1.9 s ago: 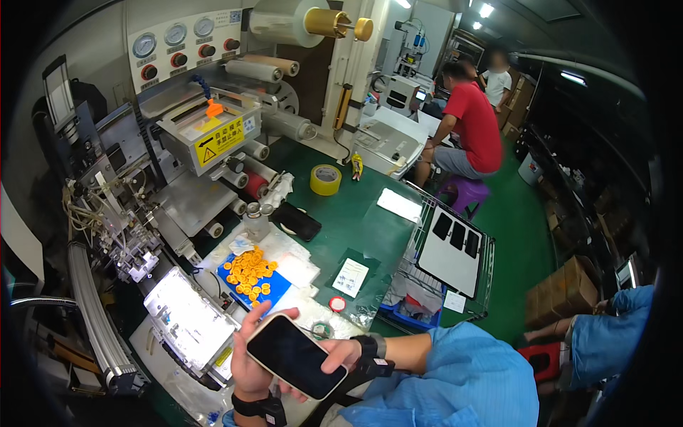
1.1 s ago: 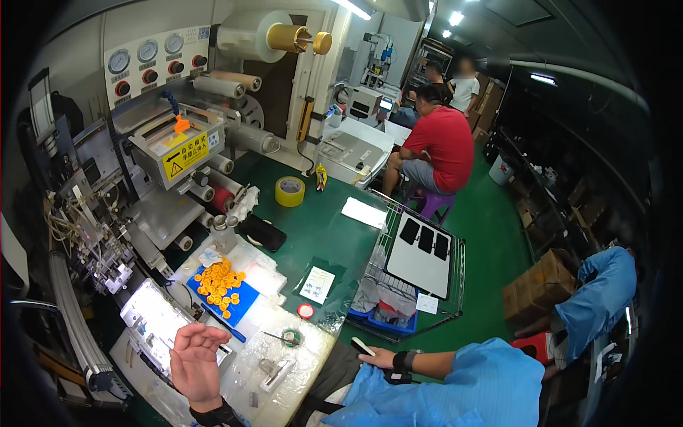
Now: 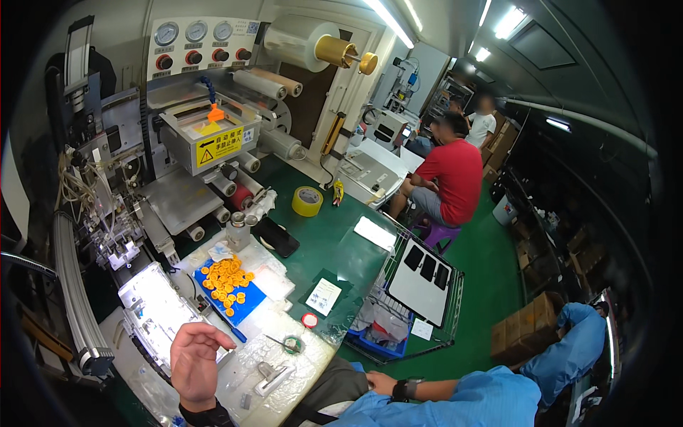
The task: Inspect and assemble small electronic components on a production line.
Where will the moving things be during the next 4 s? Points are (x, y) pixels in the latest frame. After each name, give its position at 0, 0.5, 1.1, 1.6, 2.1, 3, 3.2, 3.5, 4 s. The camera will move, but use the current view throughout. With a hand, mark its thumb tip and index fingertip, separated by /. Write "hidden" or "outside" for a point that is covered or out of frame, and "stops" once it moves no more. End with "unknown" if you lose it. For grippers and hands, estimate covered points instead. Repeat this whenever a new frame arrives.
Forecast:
left hand: (182, 354)/(210, 327) (214, 350)/(238, 323) (222, 344)/(239, 325) (179, 317)/(199, 330) (183, 317)/(191, 318) (198, 332)/(202, 325) (186, 334)/(190, 324) (173, 334)/(185, 349) (167, 341)/(180, 351)
right hand: (360, 392)/(356, 379) (371, 378)/(362, 359) (372, 358)/(365, 360) (337, 337)/(344, 340) (199, 315)/(214, 323) (186, 326)/(197, 325) (180, 331)/(189, 331) (172, 339)/(182, 336) (168, 341)/(168, 332)

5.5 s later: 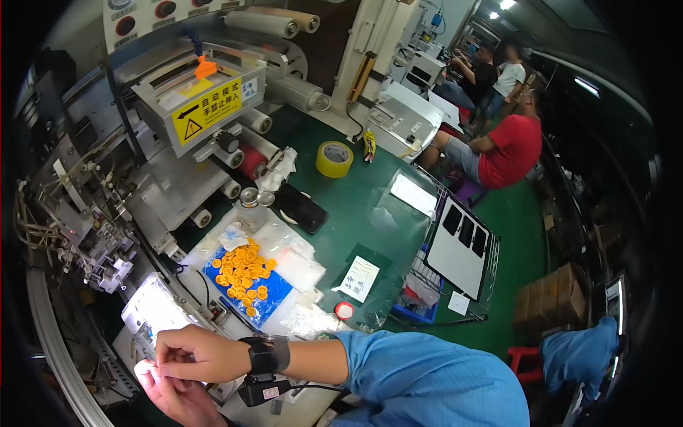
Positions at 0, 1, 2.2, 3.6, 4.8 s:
tiny electronic component: (153, 367) (176, 362) (173, 365) (163, 337) (165, 333)
left hand: (150, 368)/(155, 365) (173, 360)/(160, 351) unknown
right hand: (165, 373)/(167, 368) (181, 368)/(177, 362) (183, 372)/(181, 368) (185, 371)/(206, 370) (190, 370)/(210, 367)

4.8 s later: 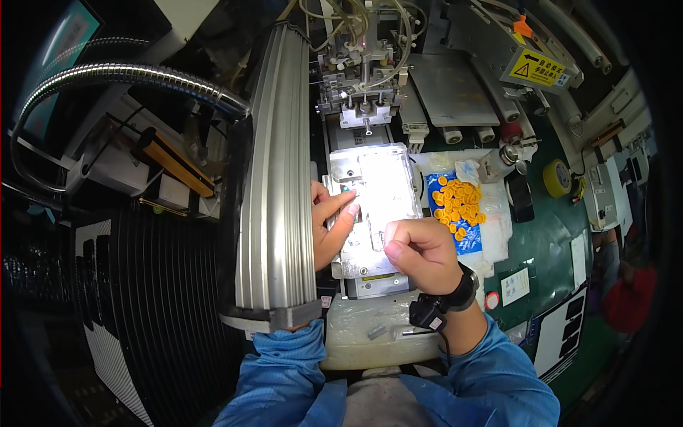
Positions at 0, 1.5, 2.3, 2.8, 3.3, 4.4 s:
left hand: (346, 212)/(350, 193) (333, 217)/(347, 205) stops

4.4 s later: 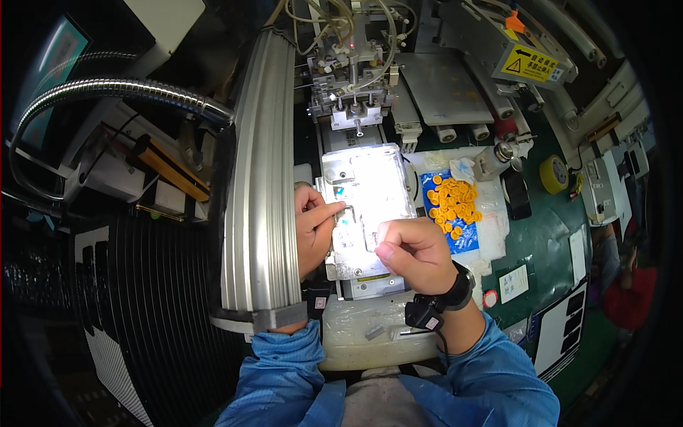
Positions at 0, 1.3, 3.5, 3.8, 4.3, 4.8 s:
left hand: (324, 216)/(341, 205) (325, 217)/(340, 207) (325, 217)/(340, 206) (328, 219)/(342, 208) (328, 217)/(340, 208) (311, 209)/(318, 192)

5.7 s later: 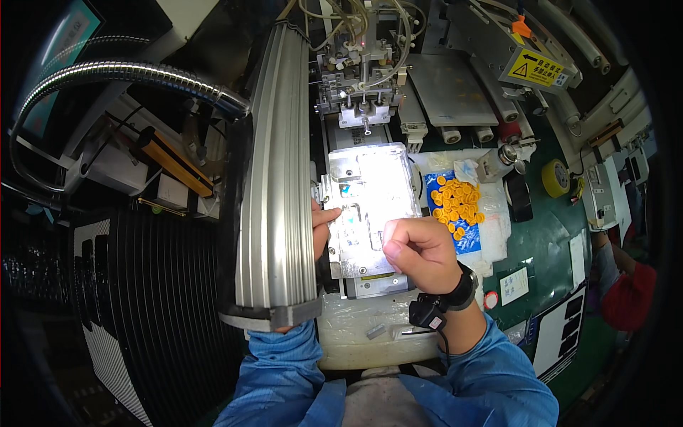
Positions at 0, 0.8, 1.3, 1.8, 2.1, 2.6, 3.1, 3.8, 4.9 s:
left hand: (319, 225)/(334, 209) (320, 222)/(336, 208) (322, 224)/(336, 212) (322, 223)/(338, 210) (322, 221)/(337, 208) (321, 219)/(335, 207) (332, 208)/(337, 190) (336, 213)/(348, 190) (239, 196)/(254, 206)

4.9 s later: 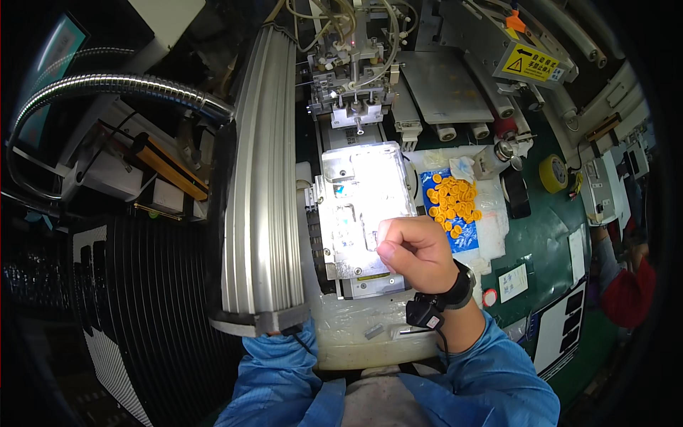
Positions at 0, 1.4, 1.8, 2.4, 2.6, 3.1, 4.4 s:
left hand: (233, 199)/(248, 208) (345, 217)/(336, 211) (309, 288)/(305, 293) (325, 316)/(320, 322) (322, 315)/(317, 320) (322, 321)/(316, 325) (308, 322)/(304, 326)
right hand: (376, 251)/(392, 261) (417, 214)/(425, 227) (389, 217)/(397, 224) (456, 275)/(461, 288) (473, 302)/(478, 313) (471, 300)/(476, 314) (467, 306)/(473, 319)

